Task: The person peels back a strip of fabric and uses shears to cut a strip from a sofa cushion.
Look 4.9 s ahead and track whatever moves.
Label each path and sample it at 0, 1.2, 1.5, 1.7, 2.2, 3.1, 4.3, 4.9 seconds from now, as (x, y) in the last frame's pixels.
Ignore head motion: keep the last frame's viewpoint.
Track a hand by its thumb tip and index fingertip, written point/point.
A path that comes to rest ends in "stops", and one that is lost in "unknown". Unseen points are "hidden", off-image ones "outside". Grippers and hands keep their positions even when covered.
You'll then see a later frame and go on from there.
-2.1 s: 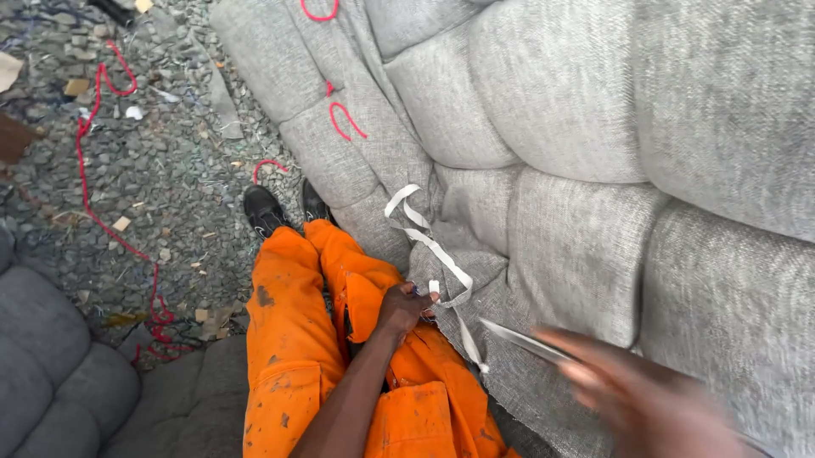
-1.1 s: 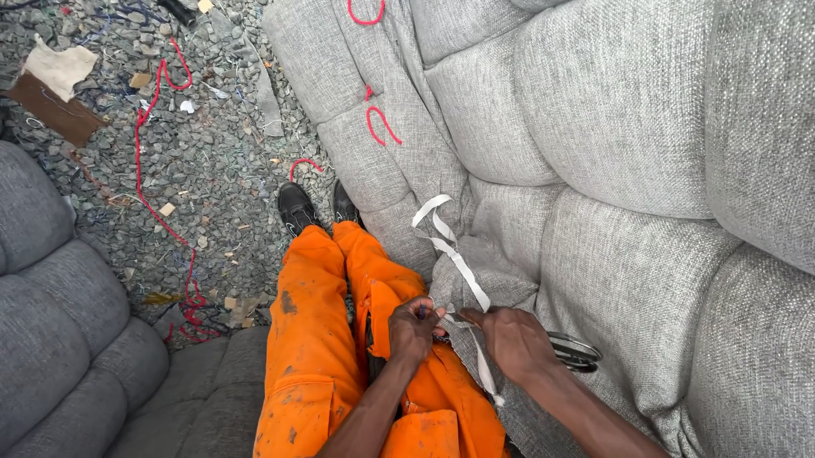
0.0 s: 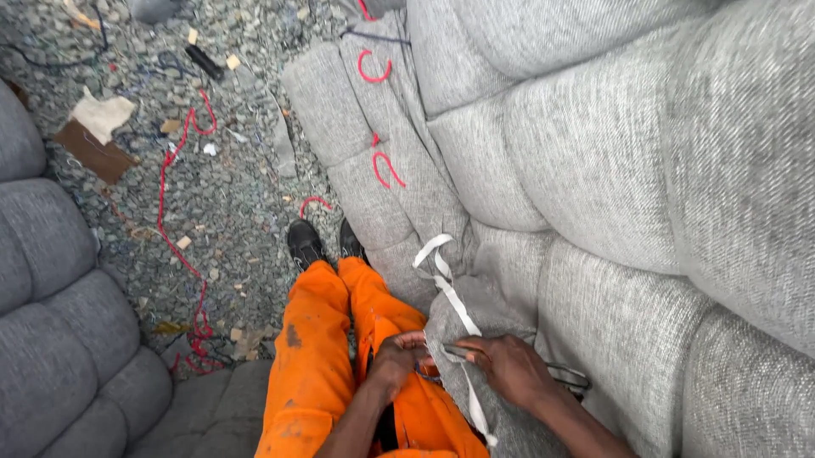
long thin white fabric strip: (461, 312) (465, 327) (463, 333) (460, 336) (461, 309) (456, 321) (466, 322) (470, 322)
left hand: (430, 350)/(436, 339) (415, 336)/(410, 327) (406, 348)/(403, 335) (408, 353)/(407, 340) (419, 352)/(417, 339) (427, 358)/(429, 363) (446, 362)/(444, 357) (448, 361)/(445, 362)

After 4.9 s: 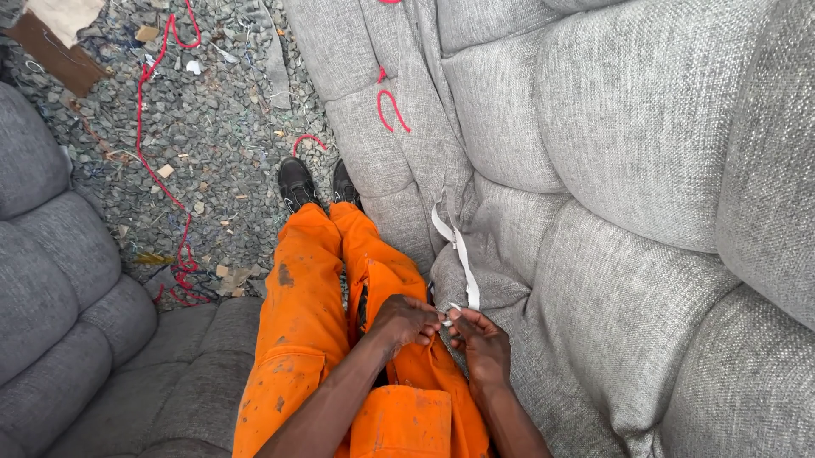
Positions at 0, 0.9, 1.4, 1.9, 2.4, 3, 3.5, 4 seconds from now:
long thin white fabric strip: (470, 280) (471, 277) (453, 275) (443, 278) (455, 266) (453, 272) (456, 272) (464, 274)
small white fabric scrap: hidden hidden (431, 289) (330, 224) (364, 180) stops
left hand: (443, 316)/(440, 317) (436, 297)/(435, 296) (419, 270)/(421, 270) (325, 219)/(321, 220) (476, 312)/(449, 339) (455, 312)/(446, 326) (467, 311)/(437, 346) (481, 346)/(471, 368)
right hand: (451, 316)/(453, 310) (440, 313)/(467, 304) (442, 324)/(443, 357) (451, 365)/(437, 378) (461, 363)/(452, 381) (465, 371)/(458, 389) (460, 381)/(462, 398) (461, 395)/(465, 403)

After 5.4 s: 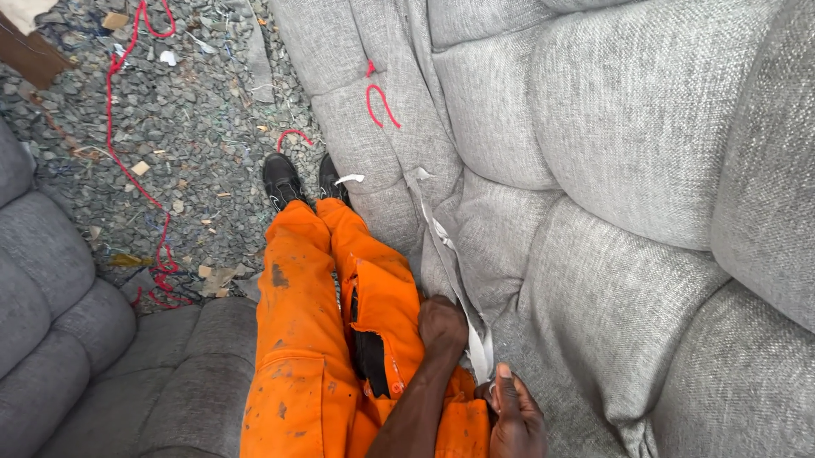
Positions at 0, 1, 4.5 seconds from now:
long thin white fabric strip: (466, 312) (469, 305) (419, 190)
left hand: (447, 310)/(448, 316) (456, 309)/(429, 289) (234, 135)/(222, 170)
right hand: (499, 366)/(496, 412) (538, 385)/(546, 406) (427, 300)/(421, 290)

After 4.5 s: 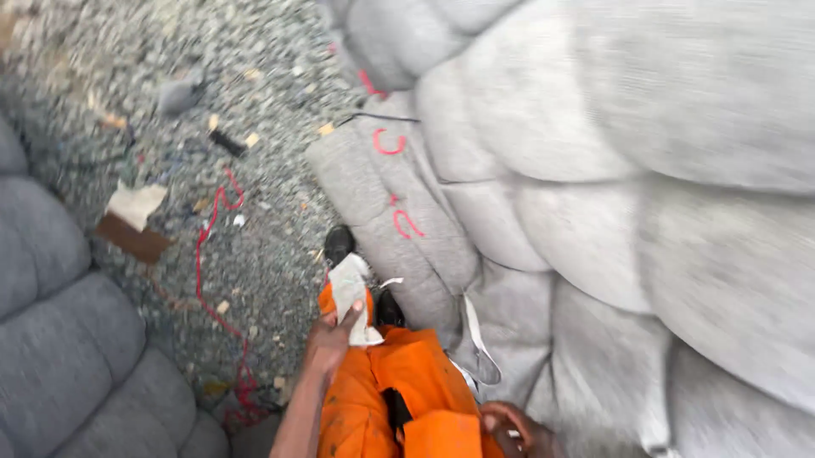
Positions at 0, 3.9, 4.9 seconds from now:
wide grey fabric strip: (350, 295) outside outside
left hand: (360, 308)/(349, 330) outside outside
right hand: (492, 430)/(484, 419) outside outside

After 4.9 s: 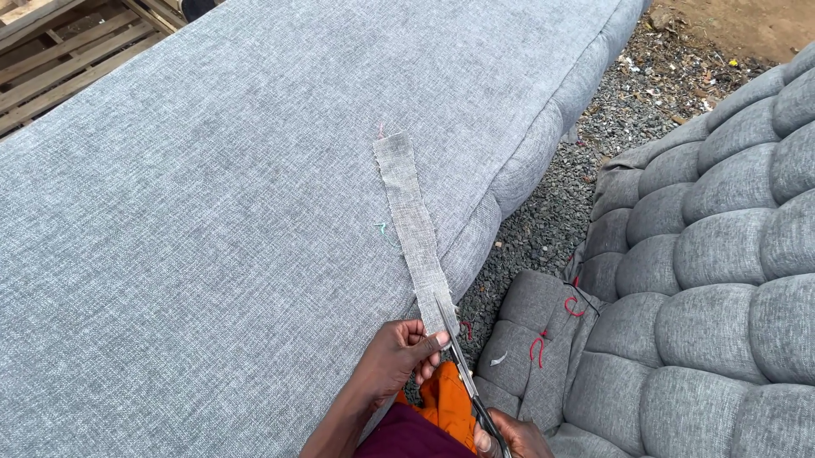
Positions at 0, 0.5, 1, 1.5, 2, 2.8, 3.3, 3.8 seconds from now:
metal shears with black handles: (470, 387) (467, 382) (464, 382) (454, 382) (450, 383) (459, 379) stops
wide grey fabric strip: (414, 232) (413, 233) (415, 239) (412, 236) (417, 240) (430, 251) stops
left hand: (448, 338)/(429, 350) (449, 349)/(430, 355) (450, 353)/(422, 362) (436, 346)/(411, 356) (437, 353)/(453, 348) (436, 349)/(432, 354) (437, 326)/(430, 332) (429, 322)/(421, 323)
right hand: (474, 424)/(478, 441) (471, 424)/(486, 445) (478, 420)/(479, 448) (481, 420)/(461, 449) (473, 415)/(455, 445) (469, 408)/(455, 434) (486, 426)/(464, 446) (476, 431)/(467, 445)

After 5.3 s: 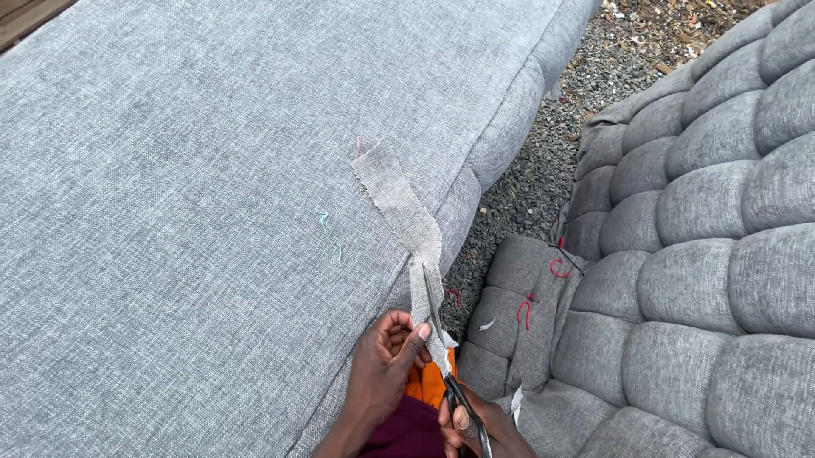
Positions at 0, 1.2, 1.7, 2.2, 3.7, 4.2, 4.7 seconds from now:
metal shears with black handles: (444, 363) (453, 370) (468, 359) (476, 352) (432, 370) stops
wide grey fabric strip: (419, 237) (429, 250) (411, 240) (405, 239) (360, 250) (363, 255) (357, 258)
left hand: (428, 329)/(422, 335) (439, 330)/(426, 337) (419, 325)/(412, 292) (394, 233)/(373, 200) (401, 333)/(396, 340) (407, 338)/(394, 344) (404, 346)/(391, 351)

